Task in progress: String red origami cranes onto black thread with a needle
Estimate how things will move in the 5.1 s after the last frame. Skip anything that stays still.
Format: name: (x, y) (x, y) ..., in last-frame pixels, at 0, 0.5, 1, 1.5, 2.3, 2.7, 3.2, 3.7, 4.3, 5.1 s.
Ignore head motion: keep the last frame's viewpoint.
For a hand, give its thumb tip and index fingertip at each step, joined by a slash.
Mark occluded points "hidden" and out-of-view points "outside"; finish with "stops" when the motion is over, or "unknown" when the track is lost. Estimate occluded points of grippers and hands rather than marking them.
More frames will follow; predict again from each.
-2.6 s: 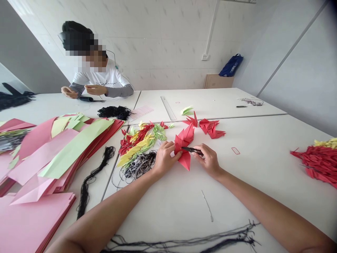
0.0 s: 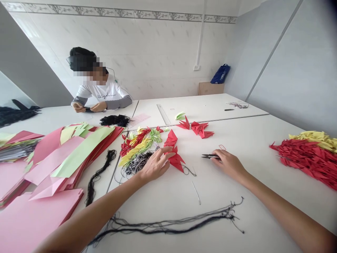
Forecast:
red origami crane: (173, 150) (173, 148) (173, 148) (171, 148) (184, 136) stops
red origami crane: (199, 128) (199, 128) (199, 128) (199, 128) (199, 128) (202, 125) (193, 117) (163, 123) (170, 139) (168, 140)
needle with black thread: (190, 171) (185, 168) (193, 161) (205, 143) (199, 156) (201, 163) (202, 163) (183, 170) (181, 147) (177, 150)
left hand: (167, 160)/(175, 154) (168, 152)/(172, 148) (165, 149)/(167, 147) (158, 151)/(163, 149) (173, 134)/(177, 130) (200, 133)/(205, 122) (191, 117)/(188, 120) (162, 121)/(160, 128) (168, 141)/(167, 145) (166, 142)/(165, 144)
right hand: (213, 157)/(213, 157) (195, 171)/(195, 175) (206, 159)/(207, 162) (224, 137)/(222, 143) (206, 152)/(202, 155) (204, 165)/(201, 167) (207, 161)/(204, 165) (183, 167)/(181, 171) (183, 144)/(181, 144) (178, 149)/(178, 153)

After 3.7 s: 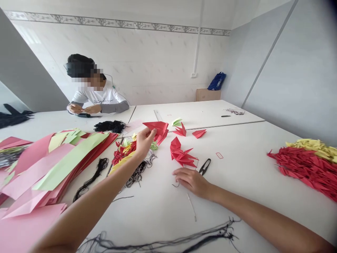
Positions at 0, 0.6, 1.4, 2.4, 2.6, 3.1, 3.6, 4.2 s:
red origami crane: (158, 131) (164, 148) (160, 148) (166, 147) (166, 151) (163, 152) stops
needle with black thread: (177, 183) (176, 157) (172, 161) (171, 159) hidden hidden hidden hidden
left hand: (157, 129)/(154, 136) (163, 150)/(162, 154) (161, 151)/(160, 153) (165, 155)/(167, 154) (159, 153)/(165, 155) (166, 154)/(165, 156) (166, 154)/(167, 156) (167, 156)/(169, 158)
right hand: (178, 179)/(176, 183) (179, 154)/(177, 153) (173, 159)/(173, 163) (174, 156)/(174, 159) (175, 155)/(174, 158) (171, 159)/(172, 155) (170, 159)/(171, 162) (169, 163)/(171, 164)

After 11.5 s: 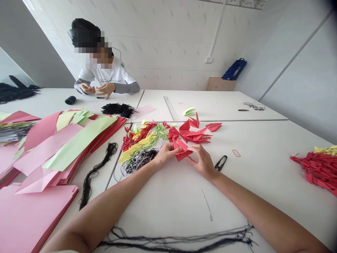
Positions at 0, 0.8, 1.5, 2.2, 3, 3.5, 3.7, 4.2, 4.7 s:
black thread snips: (221, 163) (221, 163) (221, 163) (221, 163) (194, 153) stops
red origami crane: (180, 147) (180, 147) (180, 147) (181, 149) (183, 156) stops
left hand: (185, 149)/(182, 152) (185, 149)/(183, 152) (185, 151)/(182, 153) (186, 152)/(183, 155) (184, 152)/(181, 156) (183, 152)/(183, 156) (183, 152)/(182, 156) stops
right hand: (187, 156)/(186, 149) (188, 156)/(187, 149) (188, 156)/(186, 149) (213, 146)/(205, 143) (194, 155)/(193, 152) stops

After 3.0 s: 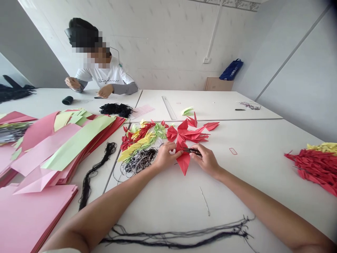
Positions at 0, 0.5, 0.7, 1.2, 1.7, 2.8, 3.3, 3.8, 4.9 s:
black thread snips: (192, 151) (192, 151) (192, 151) (192, 152) (193, 151) (192, 152) (197, 149) (204, 137) (209, 137)
red origami crane: (182, 155) (183, 155) (183, 155) (183, 155) (183, 156) (183, 156) (184, 156) (185, 159) (196, 160)
needle with black thread: hidden hidden hidden hidden hidden hidden hidden (195, 136) (202, 132)
left hand: (182, 150)/(180, 155) (181, 150)/(181, 154) (182, 150)/(181, 155) (182, 151)/(178, 156) (183, 152)/(179, 156) (182, 152)/(179, 156) (184, 154)/(178, 157) (185, 156)/(178, 158) (201, 134)/(201, 135)
right hand: (192, 153)/(192, 151) (191, 153)/(190, 152) (191, 153)/(191, 152) (191, 153)/(191, 153) (191, 153)/(192, 153) (191, 153)/(191, 152) (194, 151)/(194, 150) (203, 137)/(201, 140) (208, 135)/(205, 140)

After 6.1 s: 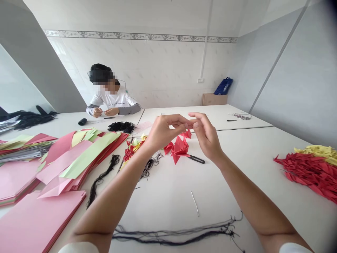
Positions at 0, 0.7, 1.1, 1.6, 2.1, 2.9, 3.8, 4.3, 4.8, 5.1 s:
red origami crane: (180, 146) (180, 146) (180, 146) (180, 146) (180, 146) (180, 146) (189, 166) (182, 161) (183, 165) (183, 165)
red origami crane: (172, 150) (180, 148) (187, 155) (192, 132) (189, 134) (195, 131) (181, 141) (167, 148) (170, 162) (170, 162)
needle with black thread: (191, 124) (200, 139) (207, 126) (200, 84) (194, 86) (199, 83) (201, 88) (211, 134) (199, 145) (193, 139)
left hand: (188, 125)/(192, 126) (187, 154)/(184, 136) (185, 153)/(186, 154) (172, 142)/(174, 132) (190, 144)/(190, 141) (189, 134)/(192, 136) (182, 134)/(184, 140) (185, 154)/(181, 156) (196, 140)/(199, 140) (186, 136)/(189, 138)
right hand: (194, 123)/(188, 117) (203, 129)/(200, 134) (208, 116)/(205, 119) (204, 55)/(204, 67) (198, 54)/(201, 66) (204, 54)/(209, 66) (214, 57)/(217, 66) (219, 118)/(221, 122) (202, 135)/(202, 136) (198, 133)/(198, 134)

